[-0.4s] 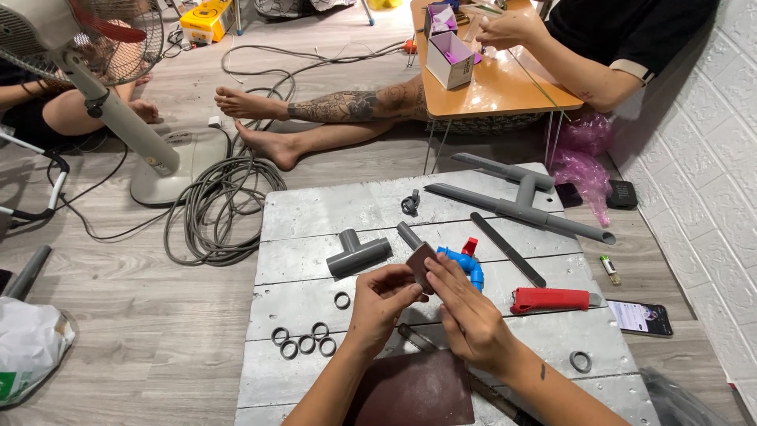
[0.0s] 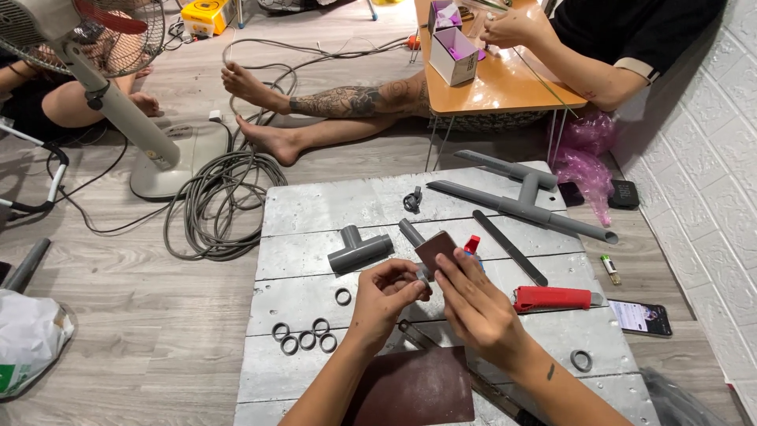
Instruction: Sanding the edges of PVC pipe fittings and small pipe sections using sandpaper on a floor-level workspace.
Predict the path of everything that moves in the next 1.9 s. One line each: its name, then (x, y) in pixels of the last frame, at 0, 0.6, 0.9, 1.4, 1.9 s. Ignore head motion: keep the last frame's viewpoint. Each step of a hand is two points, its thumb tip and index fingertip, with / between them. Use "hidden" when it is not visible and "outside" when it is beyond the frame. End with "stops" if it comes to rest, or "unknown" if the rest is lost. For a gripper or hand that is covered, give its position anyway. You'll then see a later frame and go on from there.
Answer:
small brown sandpaper piece: (438, 252) (433, 254) (425, 258) (416, 267) (414, 265)
left hand: (424, 288)/(423, 273) (421, 284)/(417, 274) (418, 287)/(418, 271) (413, 284)/(419, 262) (409, 282)/(418, 264)
right hand: (446, 295)/(438, 274) (444, 298)/(434, 277) (439, 304)/(430, 273) (432, 313)/(421, 276) (431, 314)/(419, 276)

